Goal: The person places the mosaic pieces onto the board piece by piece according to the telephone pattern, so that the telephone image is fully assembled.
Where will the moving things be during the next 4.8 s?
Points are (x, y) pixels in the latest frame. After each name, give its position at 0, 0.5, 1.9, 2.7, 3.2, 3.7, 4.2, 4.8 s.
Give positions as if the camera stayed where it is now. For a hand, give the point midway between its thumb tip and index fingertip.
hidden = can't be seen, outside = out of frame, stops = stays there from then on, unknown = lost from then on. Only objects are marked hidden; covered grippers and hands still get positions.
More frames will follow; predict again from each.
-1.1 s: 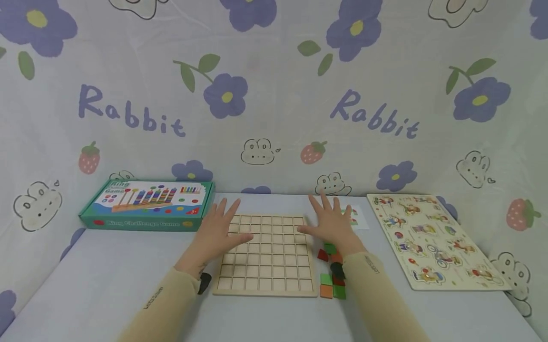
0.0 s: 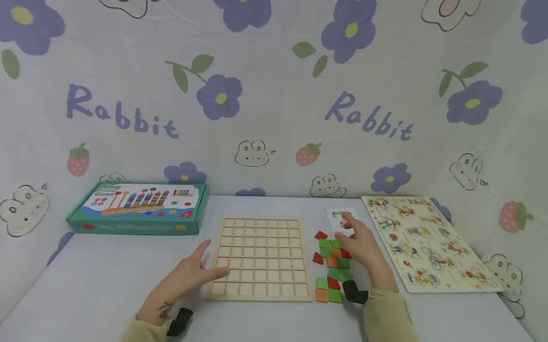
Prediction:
green square tile: (343, 263) (343, 263) (343, 262) (344, 257) (301, 239) (286, 240) stops
left hand: (229, 246) (231, 260) (225, 267) stops
right hand: (338, 219) (343, 236) (344, 256) (343, 251) (305, 231) (291, 231) (290, 234) (318, 225)

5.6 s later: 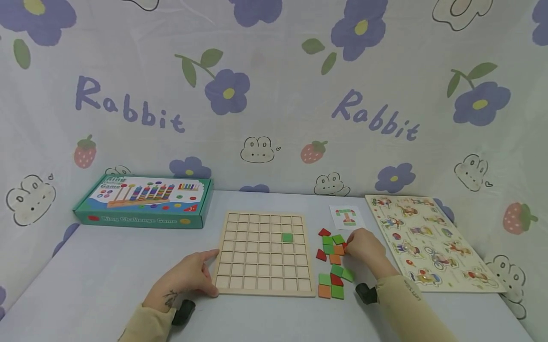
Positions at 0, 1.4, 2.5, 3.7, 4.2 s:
red quarter-circle tile: (346, 248) (287, 227) stops
right hand: (346, 242) (291, 221) (290, 222) (339, 232) (338, 234)

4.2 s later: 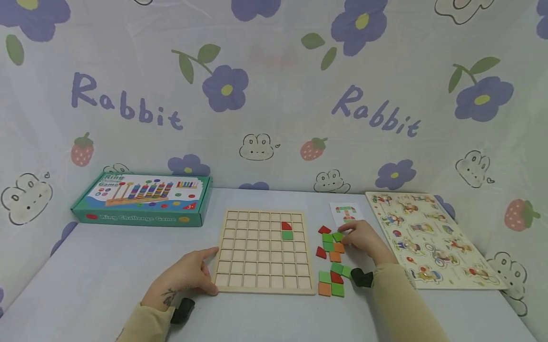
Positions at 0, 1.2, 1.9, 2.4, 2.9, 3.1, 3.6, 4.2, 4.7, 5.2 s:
green square tile: (337, 237) (289, 216) (276, 225) stops
green square tile: (347, 272) (347, 272) (347, 272) (347, 272) (347, 272) (347, 272) (347, 272) (347, 272) (349, 271) (323, 233)
right hand: (339, 231) (294, 211) (282, 217) (281, 219) (282, 217) (285, 207) (333, 216) (348, 264) (348, 266) (325, 229)

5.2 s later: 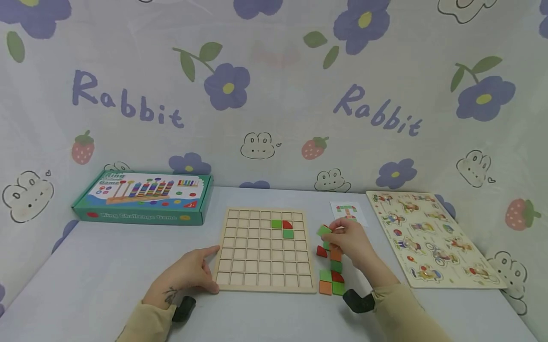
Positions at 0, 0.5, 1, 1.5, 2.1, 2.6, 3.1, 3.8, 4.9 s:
green square tile: (324, 232) (276, 214) (267, 223) stops
green square tile: (337, 267) (337, 267) (337, 267) (337, 267) (337, 267) (337, 267) (337, 267) (337, 267) (264, 219)
right hand: (325, 228) (283, 209) (273, 214) (274, 218) (276, 209) (319, 212) (339, 255) (339, 260) (271, 212)

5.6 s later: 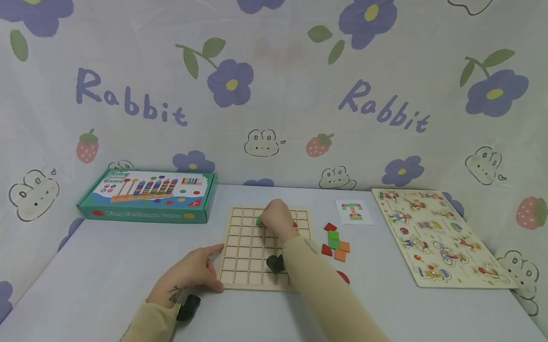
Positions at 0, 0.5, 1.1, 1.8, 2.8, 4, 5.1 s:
red quarter-circle tile: (326, 250) (326, 250) (326, 250) (326, 250) (325, 249) (284, 214) (247, 220)
right hand: (268, 216) (272, 213) (272, 214) (300, 205) (325, 244) (288, 210) (256, 211)

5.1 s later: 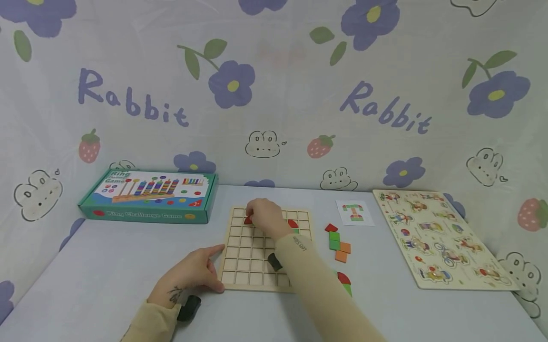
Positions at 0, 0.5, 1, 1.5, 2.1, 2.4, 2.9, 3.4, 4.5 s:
green square tile: (348, 290) (348, 290) (348, 290) (348, 290) (348, 290) (348, 290) (348, 290) (345, 290) (297, 234)
right hand: (257, 212) (256, 213) (255, 216) (259, 211) (308, 201) (334, 223) (348, 273) (347, 281) (301, 228)

